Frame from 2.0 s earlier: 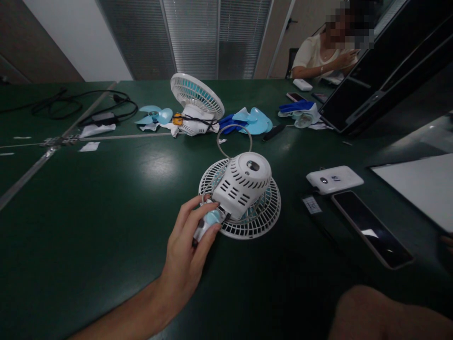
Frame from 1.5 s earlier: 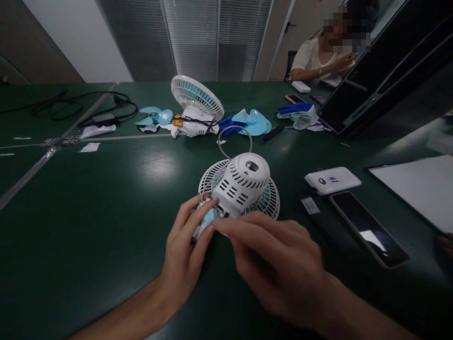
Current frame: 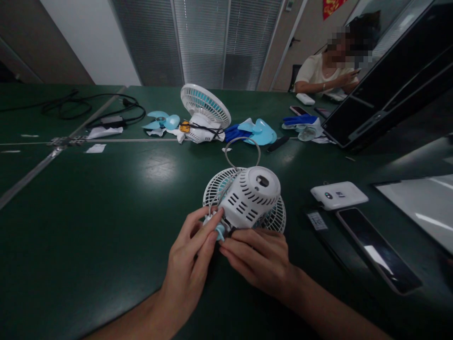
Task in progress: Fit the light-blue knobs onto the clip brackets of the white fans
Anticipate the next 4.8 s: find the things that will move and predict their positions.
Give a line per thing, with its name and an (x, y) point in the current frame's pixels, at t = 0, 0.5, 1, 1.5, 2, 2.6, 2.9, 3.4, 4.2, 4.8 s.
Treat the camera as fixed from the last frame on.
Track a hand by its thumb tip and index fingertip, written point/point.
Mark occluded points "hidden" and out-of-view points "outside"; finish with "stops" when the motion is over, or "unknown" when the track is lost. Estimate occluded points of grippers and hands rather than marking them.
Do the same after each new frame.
white clip bracket: (213, 227) (210, 244) (209, 238) (208, 242) (208, 241) (210, 227) (209, 243) (208, 243) (210, 239) (206, 237)
left hand: (212, 234)/(225, 213) (220, 244)/(225, 214) (212, 240)/(224, 214) (212, 240)/(225, 214) (215, 241)/(225, 214) (211, 235)/(224, 212) (217, 240)/(225, 212) (218, 242)/(224, 214) (215, 243)/(219, 211) (216, 243)/(212, 223)
right hand: (228, 248)/(222, 244) (238, 245)/(223, 237) (243, 247)/(227, 241) (244, 249)/(226, 241) (242, 252)/(225, 243) (242, 252)/(225, 242) (243, 252)/(225, 238) (245, 249)/(228, 236) (243, 251)/(223, 235) (241, 255)/(224, 242)

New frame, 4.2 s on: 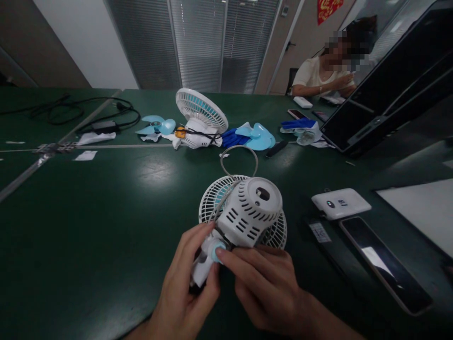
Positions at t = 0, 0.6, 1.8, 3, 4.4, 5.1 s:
left hand: (211, 264)/(215, 228) (212, 263)/(208, 240) (216, 264)/(213, 252) (215, 262)/(213, 252) (215, 260)/(212, 246) (214, 261)/(213, 246)
right hand: (241, 275)/(219, 257) (239, 279)/(220, 265) (241, 279)/(220, 264) (243, 284)/(222, 271) (243, 280)/(222, 264) (245, 270)/(229, 262)

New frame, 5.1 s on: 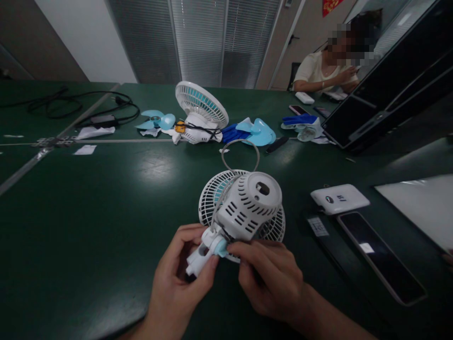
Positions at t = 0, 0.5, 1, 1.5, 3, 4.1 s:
right hand: (244, 260)/(228, 253) (241, 270)/(223, 263) (243, 270)/(222, 254) (227, 262)/(226, 261) (224, 254)/(229, 256) (229, 257)/(230, 259)

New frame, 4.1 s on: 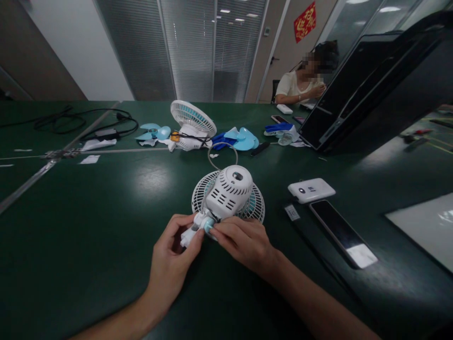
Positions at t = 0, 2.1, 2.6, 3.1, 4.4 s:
white clip bracket: (193, 230) hidden (49, 212) (49, 212) (188, 250)
light-blue knob: (209, 225) hidden (60, 203) (60, 203) (197, 240)
right hand: (215, 232)/(216, 234) (237, 216)/(235, 226) (234, 218)/(234, 228) (232, 218)/(231, 229) (209, 257)/(202, 241)

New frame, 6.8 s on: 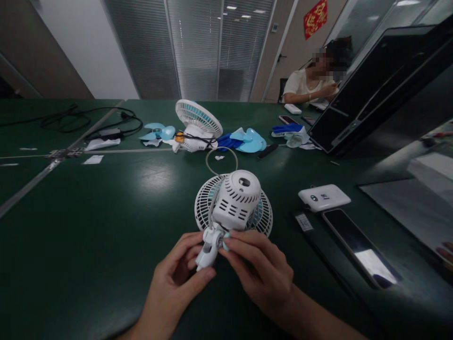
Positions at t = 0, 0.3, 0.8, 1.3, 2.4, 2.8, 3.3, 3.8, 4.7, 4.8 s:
right hand: (229, 252)/(224, 244) (234, 254)/(218, 249) (234, 249)/(222, 242) (241, 254)/(228, 251) (239, 250)/(232, 243) (236, 250)/(232, 246) (239, 249)/(233, 245) (246, 250)/(231, 246) (241, 253)/(229, 250) (238, 249)/(230, 244)

